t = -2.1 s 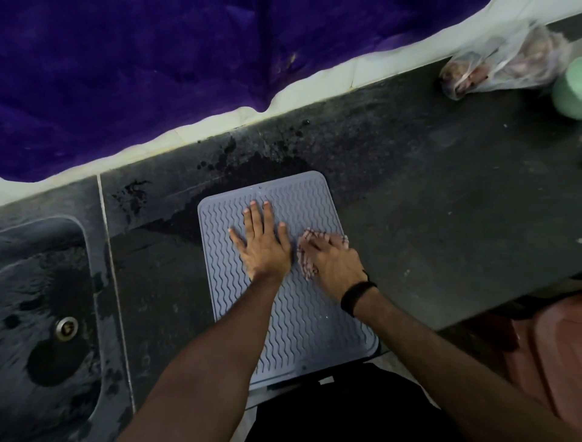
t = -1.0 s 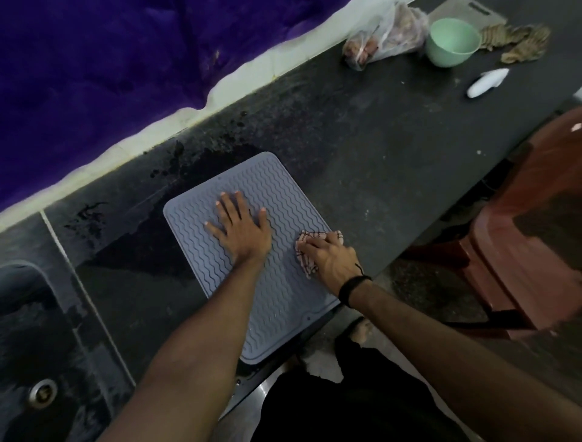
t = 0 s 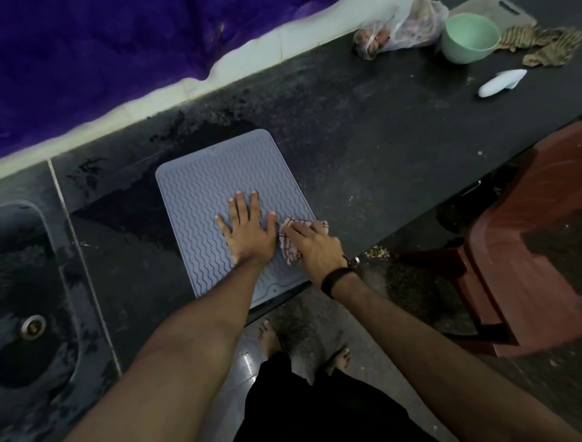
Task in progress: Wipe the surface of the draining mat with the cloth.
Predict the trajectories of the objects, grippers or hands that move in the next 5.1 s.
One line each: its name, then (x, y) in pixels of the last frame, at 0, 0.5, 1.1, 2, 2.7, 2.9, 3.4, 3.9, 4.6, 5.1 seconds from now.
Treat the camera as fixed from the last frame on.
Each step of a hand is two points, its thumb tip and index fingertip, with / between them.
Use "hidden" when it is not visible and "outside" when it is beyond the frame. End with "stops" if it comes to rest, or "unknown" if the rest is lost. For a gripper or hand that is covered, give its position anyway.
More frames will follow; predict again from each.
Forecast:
red and white checkered cloth: (301, 238) (324, 266) (328, 275) (324, 234) (315, 216) (304, 213) (301, 208) (292, 205) (265, 143) (260, 152)
left hand: (269, 213)/(250, 194) (271, 213)/(249, 194) (271, 212)/(249, 193) (272, 212)/(250, 192) (272, 211)/(249, 193) (272, 211)/(249, 192) (271, 212)/(249, 192) (267, 201)/(243, 183) (251, 169)/(231, 154) (249, 173)/(229, 154)
right hand: (296, 256)/(287, 228) (319, 280)/(309, 256) (326, 292)/(311, 267) (320, 254)/(311, 224) (314, 231)/(304, 205) (302, 226)/(293, 204) (301, 221)/(292, 197) (283, 220)/(283, 201) (259, 144)/(262, 140) (256, 162)/(250, 147)

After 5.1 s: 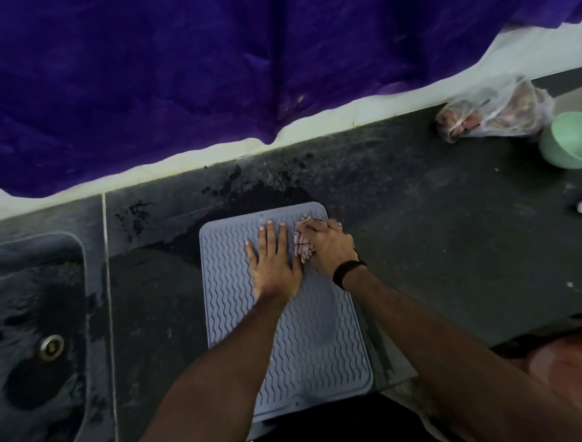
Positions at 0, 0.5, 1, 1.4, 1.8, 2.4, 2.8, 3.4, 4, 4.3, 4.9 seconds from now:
red and white checkered cloth: (312, 235) (299, 217) (305, 209) (322, 248) (311, 220) (313, 218) (327, 265) (324, 258) (334, 291) (347, 339) (352, 348)
left hand: (295, 252)/(278, 225) (296, 248)/(277, 224) (296, 247)/(277, 224) (295, 248)/(278, 224) (296, 246)/(277, 223) (295, 247)/(278, 223) (295, 247)/(278, 224) (295, 249)/(278, 224) (295, 248)/(278, 226) (296, 248)/(278, 226) (321, 296)/(304, 268)
right hand: (306, 247)/(302, 226) (297, 238)/(288, 211) (306, 221)/(297, 200) (321, 262)/(312, 238) (304, 232)/(302, 212) (316, 231)/(306, 209) (326, 279)/(316, 254) (320, 277)/(314, 250) (327, 307)/(325, 276) (339, 356)/(335, 323) (347, 370)/(342, 337)

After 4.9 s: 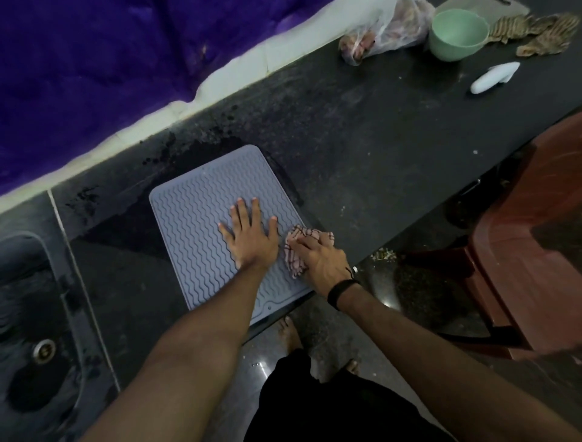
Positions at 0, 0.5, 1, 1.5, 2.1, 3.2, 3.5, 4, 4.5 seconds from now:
red and white checkered cloth: (304, 248) (303, 232) (332, 285) (319, 263) (301, 230) (258, 159) (265, 176) (238, 153) (250, 150)
left hand: (271, 218)/(251, 200) (272, 218)/(250, 200) (270, 219)/(251, 201) (271, 219)/(250, 201) (271, 218)/(250, 201) (253, 187)/(234, 173) (250, 191)/(232, 172) (251, 184)/(226, 172) (250, 185)/(226, 171)
right hand: (303, 266)/(293, 243) (307, 253)/(296, 227) (334, 299)/(321, 273) (319, 290)/(309, 256) (297, 254)/(292, 227) (258, 167)/(256, 153) (266, 188)/(256, 168) (247, 156)/(231, 145) (256, 153)/(243, 144)

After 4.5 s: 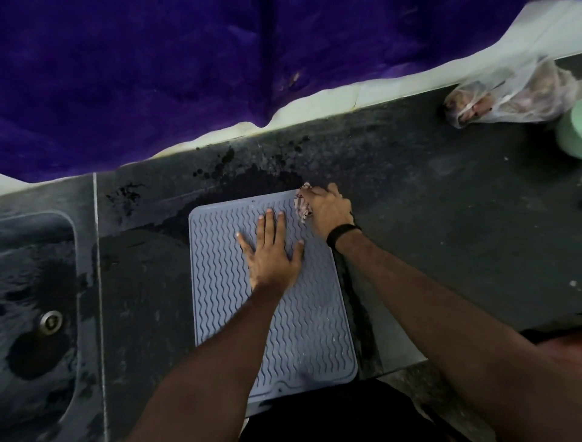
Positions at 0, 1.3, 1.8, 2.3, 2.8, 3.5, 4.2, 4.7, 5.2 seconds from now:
red and white checkered cloth: (310, 201) (310, 206) (282, 208) (275, 207) (263, 217) (260, 212) (301, 207) (277, 311) (252, 318)
left hand: (298, 239)/(276, 212) (298, 240)/(277, 213) (298, 244)/(276, 218) (221, 235)/(206, 215) (220, 233)/(205, 213) (219, 234)/(194, 216) (219, 233)/(194, 217) (218, 232)/(194, 215) (240, 266)/(233, 240)
right hand: (316, 208)/(305, 190) (313, 221)/(307, 195) (279, 208)/(277, 199) (275, 212)/(276, 199) (265, 224)/(256, 202) (268, 217)/(253, 198) (298, 215)/(298, 196) (280, 319)/(270, 291) (252, 338)/(243, 305)

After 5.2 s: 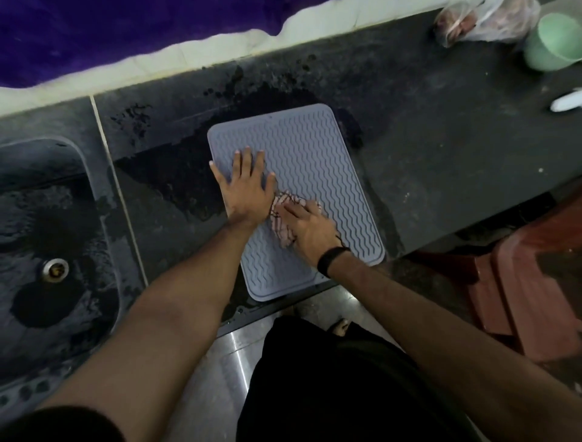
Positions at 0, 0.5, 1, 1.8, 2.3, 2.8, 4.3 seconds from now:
red and white checkered cloth: (290, 216) (304, 254) (346, 269) (376, 224) (380, 223) (379, 236) (259, 193)
left hand: (269, 175)/(257, 154) (283, 188)/(268, 164) (283, 200)/(267, 179) (310, 204)/(287, 183) (308, 204)/(286, 184) (307, 204)/(285, 184) (224, 187)/(210, 170)
right hand: (293, 233)/(280, 206) (309, 275)/(291, 248) (350, 281)/(334, 261) (379, 240)/(366, 214) (377, 238)/(370, 214) (377, 243)/(366, 223) (264, 200)/(247, 175)

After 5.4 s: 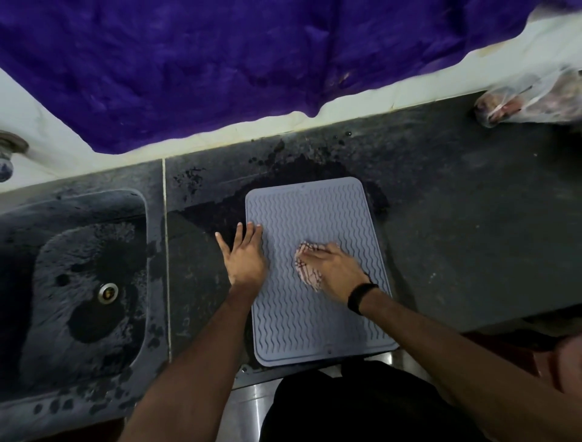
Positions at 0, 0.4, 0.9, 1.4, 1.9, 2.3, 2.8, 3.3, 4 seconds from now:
red and white checkered cloth: (313, 263) (328, 227) (325, 257) (316, 301) (284, 283) (270, 252) (277, 304) (339, 323) (376, 329)
left hand: (259, 251)/(256, 225) (303, 239)/(287, 217) (300, 253)/(282, 219) (277, 257)/(262, 229) (252, 256)/(241, 234) (250, 258)/(228, 234) (251, 257)/(230, 235) (288, 269)/(265, 242) (326, 298)/(313, 264)
right hand: (321, 273)/(302, 251) (330, 242)/(321, 214) (335, 269)/(319, 242) (325, 322)/(308, 289) (287, 299)/(274, 273) (270, 270)/(262, 245) (280, 318)/(267, 291) (342, 342)/(328, 310) (377, 346)/(360, 317)

